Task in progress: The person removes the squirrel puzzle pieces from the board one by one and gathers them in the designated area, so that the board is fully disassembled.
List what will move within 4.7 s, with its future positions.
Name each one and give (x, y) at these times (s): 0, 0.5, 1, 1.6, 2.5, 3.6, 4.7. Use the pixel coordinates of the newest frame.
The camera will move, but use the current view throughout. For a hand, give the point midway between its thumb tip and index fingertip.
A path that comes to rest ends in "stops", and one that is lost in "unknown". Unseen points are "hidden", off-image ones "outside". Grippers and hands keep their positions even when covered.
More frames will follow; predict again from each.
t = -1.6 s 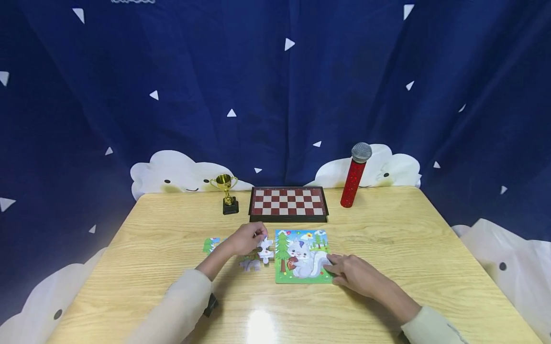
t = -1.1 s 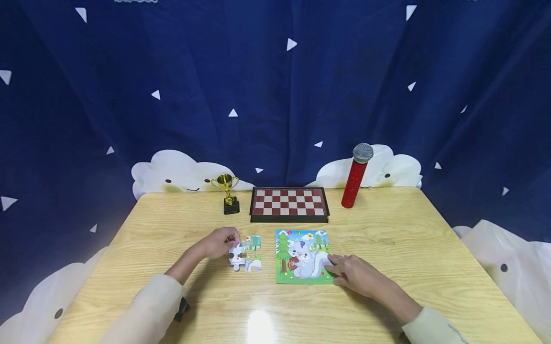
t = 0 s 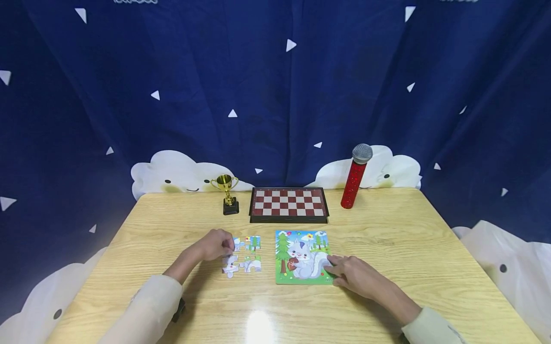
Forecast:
puzzle piece with tree and squirrel cheek: (286, 254) (286, 254) (286, 254) (290, 254) (290, 253) (287, 253) (237, 244)
left hand: (234, 252) (251, 244) (282, 246) (293, 256) (293, 256) (294, 248) (241, 238)
right hand: (331, 274) (331, 274) (331, 274) (331, 274) (323, 270) (300, 281) (300, 282)

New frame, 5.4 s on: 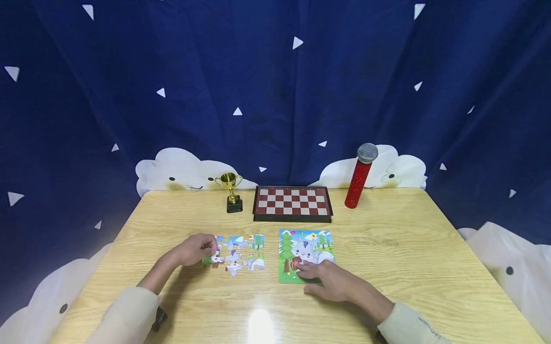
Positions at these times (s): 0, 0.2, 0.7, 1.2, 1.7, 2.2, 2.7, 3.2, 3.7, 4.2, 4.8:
left hand: (217, 251) (217, 254) (221, 253) (248, 242) (291, 247) (314, 257) (322, 259) stops
right hand: (302, 282) (302, 282) (302, 280) (306, 269) (329, 270) (337, 273) stops

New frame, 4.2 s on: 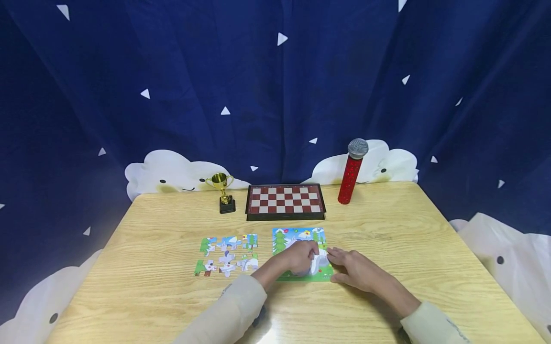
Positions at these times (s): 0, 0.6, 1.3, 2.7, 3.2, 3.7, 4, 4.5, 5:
puzzle piece with tail base and grass: (319, 269) (320, 268) (317, 262) (258, 270) (247, 282) (248, 286) stops
left hand: (314, 259) (317, 256) (321, 255) (262, 255) (253, 268) (254, 272) (261, 264) (288, 260) (299, 263)

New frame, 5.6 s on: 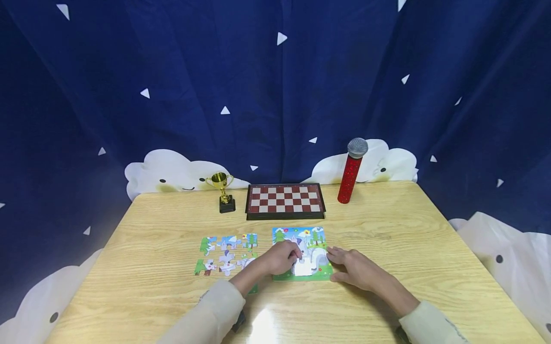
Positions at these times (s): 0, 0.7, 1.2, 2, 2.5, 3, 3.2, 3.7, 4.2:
puzzle piece with squirrel body: (302, 268) (301, 266) (294, 265) (280, 259) (241, 269) (224, 286) stops
left hand: (301, 258) (301, 257) (294, 255) (277, 251) (240, 261) (226, 276) (226, 278) (235, 270) (266, 255)

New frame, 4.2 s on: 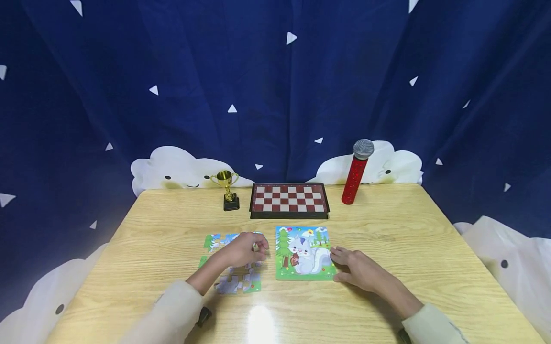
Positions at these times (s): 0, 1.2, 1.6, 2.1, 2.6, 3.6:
puzzle piece with tree trunk and acorn: (287, 269) (288, 267) (289, 265) (287, 264) (260, 263) (204, 282)
left hand: (269, 254) (293, 264) (295, 255) (290, 251) (263, 249) (209, 270)

